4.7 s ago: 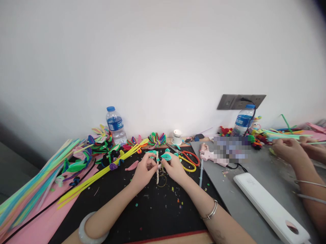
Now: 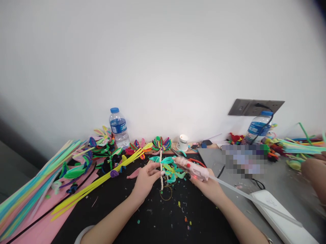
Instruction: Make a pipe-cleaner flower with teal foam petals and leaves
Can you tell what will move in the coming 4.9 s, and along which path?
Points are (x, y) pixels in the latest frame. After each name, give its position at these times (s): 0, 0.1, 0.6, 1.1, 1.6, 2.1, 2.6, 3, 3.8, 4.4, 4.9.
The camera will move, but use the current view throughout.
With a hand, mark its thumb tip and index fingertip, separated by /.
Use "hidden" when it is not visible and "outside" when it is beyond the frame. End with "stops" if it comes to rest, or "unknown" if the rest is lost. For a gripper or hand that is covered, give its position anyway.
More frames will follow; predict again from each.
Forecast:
pink hot glue gun: (193, 168) (192, 169) (189, 174) (189, 172) (189, 174) (186, 175) (185, 174) (185, 174) (186, 174) (185, 174) (194, 168)
left hand: (165, 172)/(162, 166) (166, 172)/(164, 169) (165, 170)/(162, 173) (167, 173)/(167, 175) (167, 172)/(161, 175) (168, 175)/(163, 178) (169, 176)/(164, 179) (168, 175)/(164, 179) (169, 176)/(164, 179) (170, 176)/(164, 179) (166, 171)/(161, 175)
right hand: (191, 175)/(188, 173) (191, 176)/(188, 176) (188, 182)/(184, 179) (188, 182)/(185, 181) (187, 182)/(185, 181) (186, 182)/(188, 186) (186, 183)/(186, 185) (185, 183)/(186, 186) (187, 183)/(185, 184) (186, 183)/(183, 183) (191, 175)/(186, 170)

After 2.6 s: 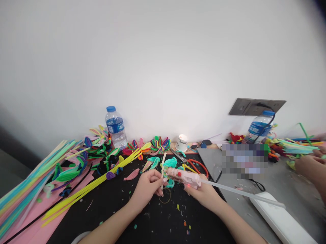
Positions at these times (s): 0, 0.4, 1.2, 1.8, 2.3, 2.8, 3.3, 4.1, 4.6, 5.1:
pale pink pipe-cleaner stem with teal petals: (163, 165) (163, 164) (163, 165) (163, 164) (159, 162) (156, 160) (150, 157) (149, 156) (155, 158) (155, 159)
pink hot glue gun: (185, 177) (185, 177) (185, 177) (185, 177) (193, 171) (215, 159) (211, 163) (217, 164) stops
small teal petal piece: (182, 154) (182, 154) (182, 154) (182, 154) (182, 154) (182, 154) (182, 154) (184, 145) (181, 146) (177, 146)
left hand: (167, 178)/(162, 181) (167, 178)/(162, 181) (167, 178)/(162, 181) (168, 179)/(163, 182) (164, 173)/(159, 177) (162, 169)/(156, 173) (154, 163)/(152, 166) (153, 162)/(152, 166) (155, 164)/(156, 166) (156, 165)/(156, 167)
right hand: (185, 186)/(185, 187) (185, 186)/(186, 188) (186, 185)/(184, 186) (185, 185)/(182, 185) (190, 177)/(185, 171) (215, 163)/(216, 161) (209, 160)/(208, 156) (189, 146)/(186, 144) (182, 142)/(180, 141) (181, 144)/(178, 144)

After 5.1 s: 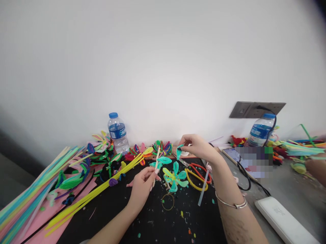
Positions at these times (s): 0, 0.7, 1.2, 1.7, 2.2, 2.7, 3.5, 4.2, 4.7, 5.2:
small teal petal piece: (179, 151) (160, 160) (158, 164) (157, 164) (157, 164) (157, 164) (154, 163) (153, 168) stops
right hand: (182, 149)/(180, 149) (165, 157)/(160, 160) (162, 158)/(158, 162) (163, 158)/(158, 162) (163, 158)/(159, 163) (162, 158)/(157, 160) (164, 155)/(163, 157) (161, 158)/(162, 161) (168, 163)/(163, 155) (166, 167)/(161, 163)

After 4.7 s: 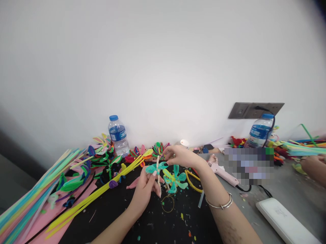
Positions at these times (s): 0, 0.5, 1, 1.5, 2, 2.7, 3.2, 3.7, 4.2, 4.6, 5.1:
right hand: (167, 164)/(162, 156) (166, 168)/(161, 164) (165, 169)/(160, 169) stops

